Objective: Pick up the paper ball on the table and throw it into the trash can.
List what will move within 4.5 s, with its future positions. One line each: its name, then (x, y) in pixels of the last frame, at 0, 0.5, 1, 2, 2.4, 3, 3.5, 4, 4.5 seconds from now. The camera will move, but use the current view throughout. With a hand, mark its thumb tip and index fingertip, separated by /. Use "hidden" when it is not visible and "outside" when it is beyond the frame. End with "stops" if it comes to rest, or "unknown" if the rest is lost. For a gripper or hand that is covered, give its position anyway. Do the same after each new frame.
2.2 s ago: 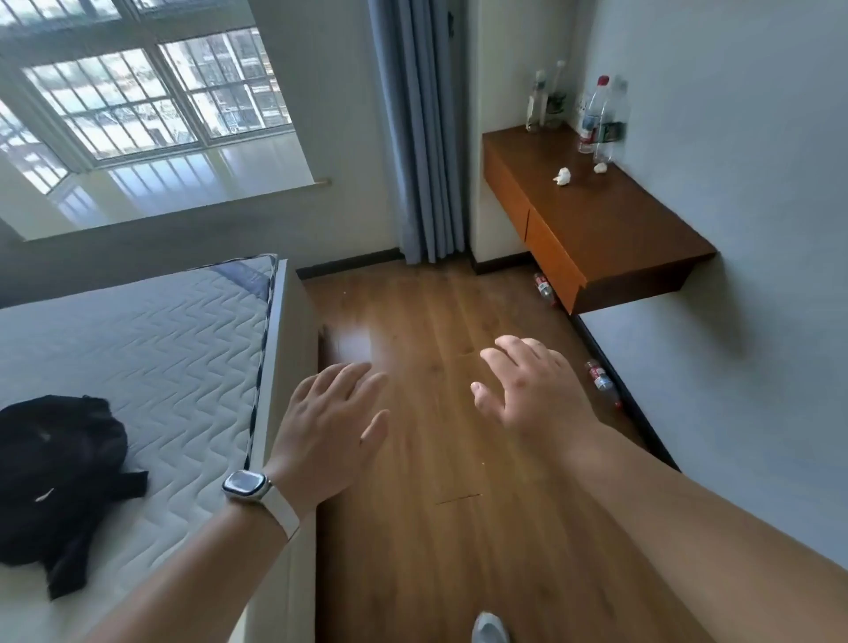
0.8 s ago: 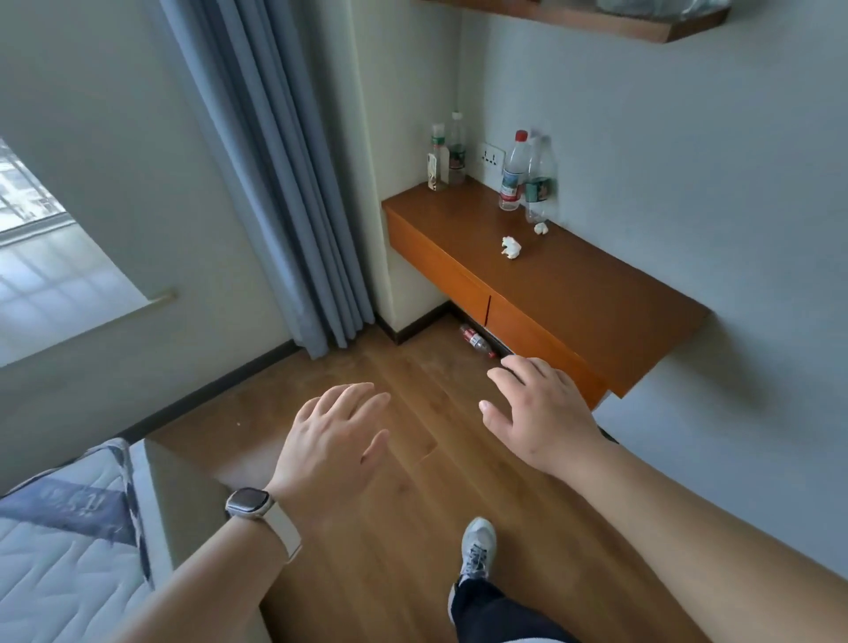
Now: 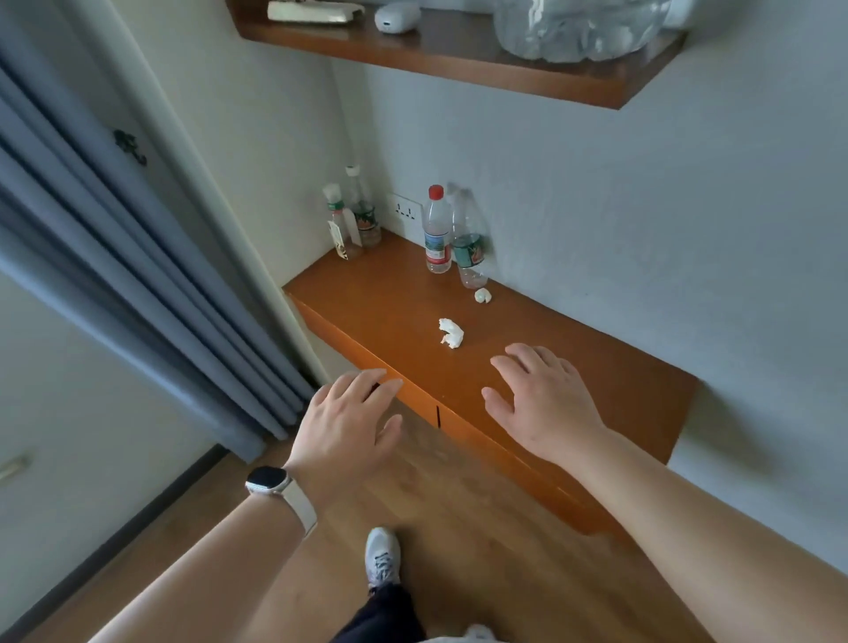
larger crumpled white paper ball: (450, 333) (450, 333) (450, 333) (434, 326) (424, 321) (475, 332) (704, 566) outside outside
smaller crumpled white paper ball: (482, 294) (482, 294) (482, 294) (474, 310) (470, 306) (528, 343) outside hidden hidden
left hand: (394, 418)/(394, 388) (402, 330)/(411, 313) (440, 327)/(450, 312) (430, 333)/(434, 322) (422, 329)/(426, 315) (470, 346)/(482, 326) (686, 590)/(719, 565) outside unknown
right hand: (487, 387)/(495, 363) (448, 321)/(461, 305) (468, 300)/(479, 291) (472, 312)/(472, 303) (466, 307)/(468, 299) (521, 348)/(528, 334) outside unknown

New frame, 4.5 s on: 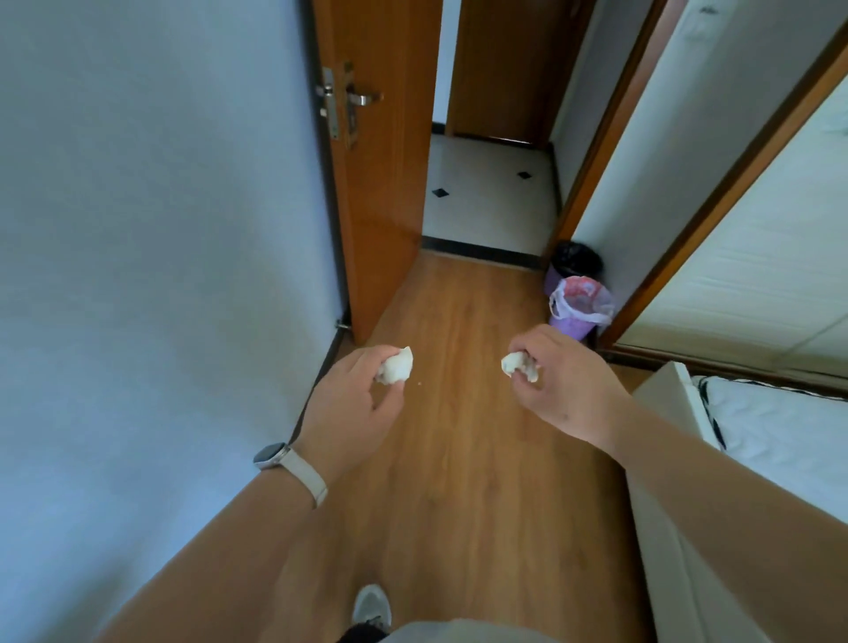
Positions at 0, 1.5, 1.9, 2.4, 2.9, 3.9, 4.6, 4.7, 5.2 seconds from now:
larger crumpled white paper ball: (395, 366) (569, 179) (571, 159) (573, 131) (598, 131) (626, 137) (594, 202) (587, 215) (572, 249)
smaller crumpled white paper ball: (517, 365) (624, 219) (623, 197) (616, 159) (632, 162) (650, 162) (612, 216) (605, 229) (584, 263)
left hand: (398, 384)/(398, 355) (566, 193)/(569, 182) (568, 173)/(572, 163) (570, 141)/(575, 135) (595, 141)/(599, 135) (622, 144)/(627, 142) (590, 206)/(593, 206) (584, 219)/(586, 218) (567, 252)/(568, 250)
right hand: (516, 377)/(511, 361) (618, 226)/(623, 219) (616, 203)/(622, 198) (611, 166)/(616, 162) (628, 167)/(632, 165) (647, 165)/(650, 165) (610, 219)/(613, 222) (603, 232)/(607, 234) (582, 267)/(586, 267)

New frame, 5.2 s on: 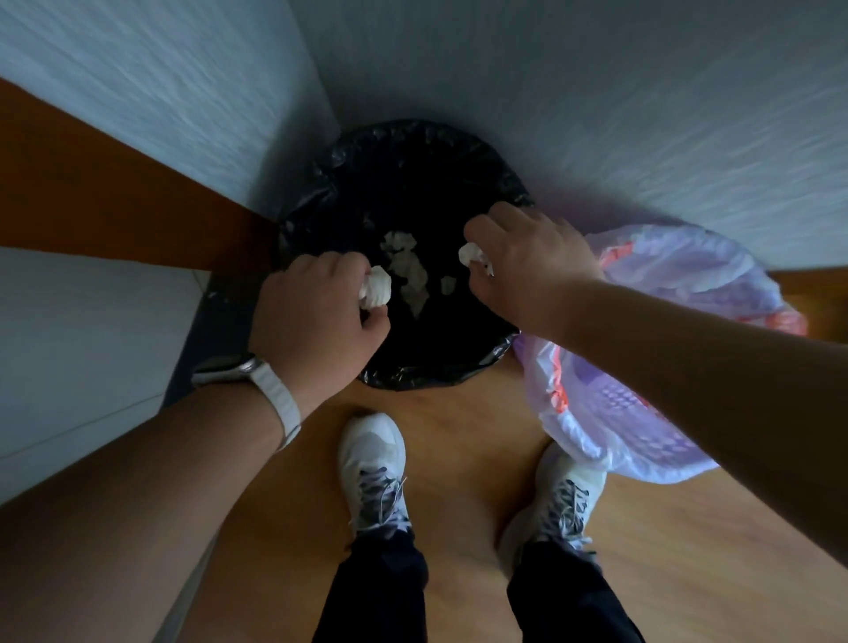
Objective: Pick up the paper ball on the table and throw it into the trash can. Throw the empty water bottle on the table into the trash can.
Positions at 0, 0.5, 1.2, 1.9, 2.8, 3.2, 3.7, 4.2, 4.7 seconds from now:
larger crumpled white paper ball: (375, 286) (395, 296) hidden hidden hidden hidden hidden hidden hidden
smaller crumpled white paper ball: (473, 256) (439, 290) hidden hidden hidden hidden hidden hidden hidden
left hand: (381, 310)/(361, 289) (352, 303)/(333, 255) unknown
right hand: (485, 272)/(483, 243) (500, 287)/(507, 254) unknown

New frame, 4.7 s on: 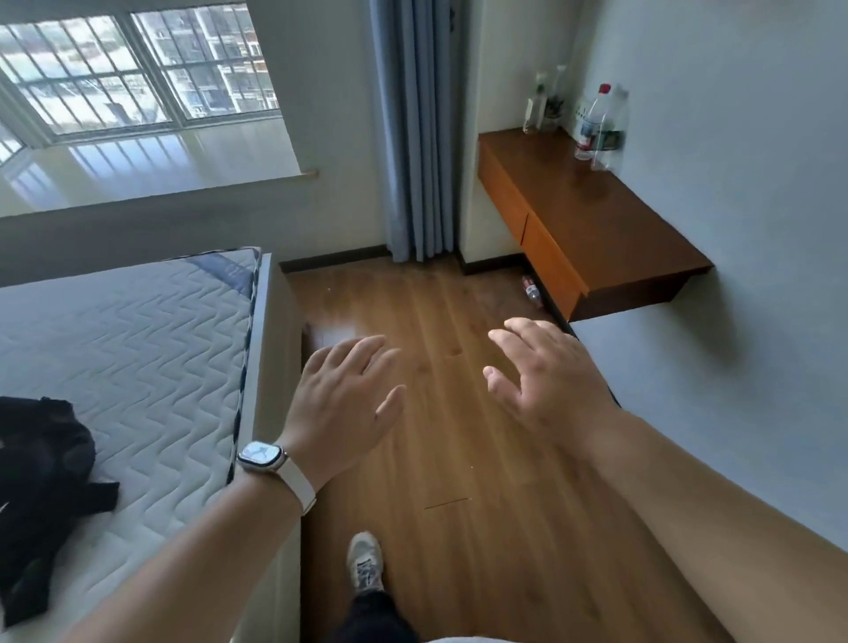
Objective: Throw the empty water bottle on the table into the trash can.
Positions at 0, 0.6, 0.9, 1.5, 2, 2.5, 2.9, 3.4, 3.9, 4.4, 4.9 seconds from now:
clear water bottle with green label and white cap: (611, 131) (611, 131) (611, 131) (611, 131) (611, 131) (611, 131) (611, 131) (611, 131) (611, 131) (609, 132) (590, 129)
left hand: (397, 390)/(392, 359) (345, 228)/(350, 210) (345, 201)/(351, 187) (400, 130)/(403, 124) (434, 105)/(437, 100) (452, 73)/(461, 74) (486, 90)/(496, 82) (548, 101)/(557, 99) (587, 115)/(594, 109) (590, 111)/(596, 106) (578, 101)/(589, 97)
right hand: (492, 369)/(498, 344) (416, 214)/(437, 206) (413, 186)/(433, 181) (448, 126)/(461, 125) (479, 104)/(492, 105) (486, 75)/(502, 75) (513, 88)/(530, 89) (573, 102)/(590, 102) (596, 116)/(624, 112) (598, 113)/(614, 113) (582, 104)/(605, 108)

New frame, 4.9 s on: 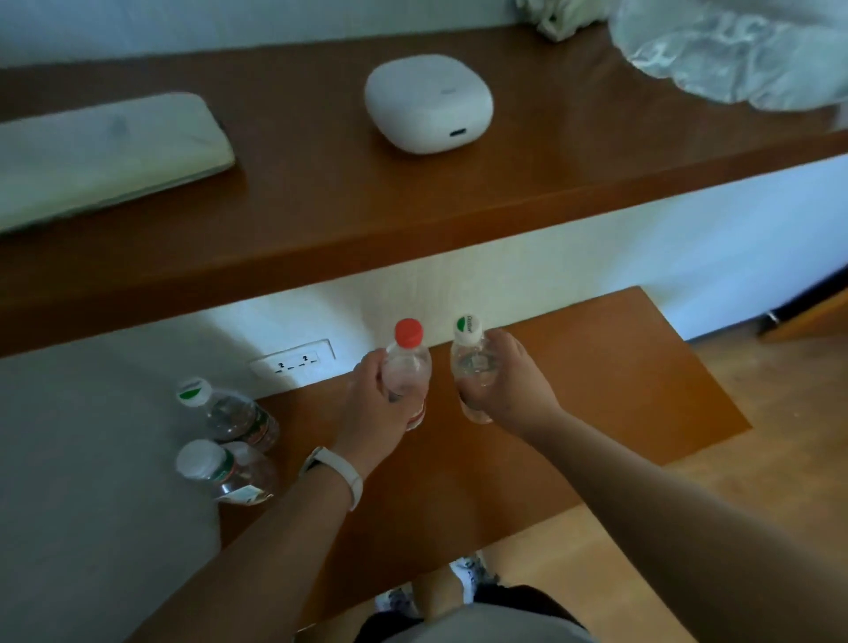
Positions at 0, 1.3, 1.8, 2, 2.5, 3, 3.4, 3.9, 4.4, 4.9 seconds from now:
clear water bottle with red cap: (407, 373) outside outside outside outside outside outside outside outside outside
clear water bottle with green label and white cap: (473, 369) outside outside outside outside outside outside outside outside outside
left hand: (425, 382)/(400, 353) outside outside outside outside outside outside outside outside outside
right hand: (457, 377)/(483, 334) outside outside outside outside outside outside outside outside outside

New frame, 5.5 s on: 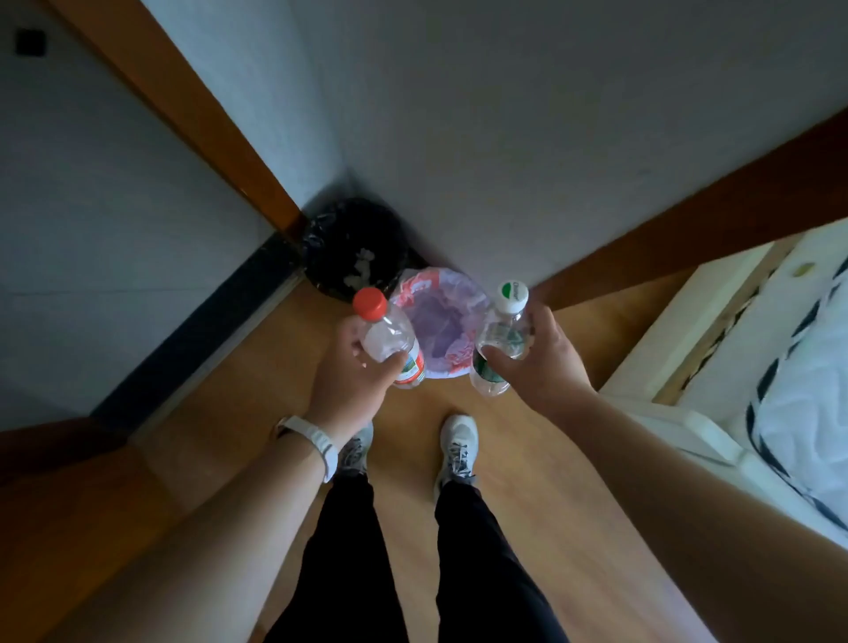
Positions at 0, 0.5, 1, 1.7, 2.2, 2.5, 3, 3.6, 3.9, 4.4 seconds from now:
clear water bottle with red cap: (391, 339) (422, 317) (427, 324) (427, 324) hidden hidden hidden hidden hidden hidden
clear water bottle with green label and white cap: (501, 339) (447, 317) (440, 307) (440, 307) hidden hidden hidden hidden hidden hidden
left hand: (404, 355)/(383, 327) (432, 332)/(416, 314) (416, 330)/(414, 315) (368, 297)/(388, 261) (625, 450)/(644, 377) outside outside outside unknown
right hand: (485, 350)/(516, 317) (448, 335)/(470, 319) (450, 342)/(464, 324) (446, 350)/(475, 319) (764, 581)/(797, 504) outside outside unknown

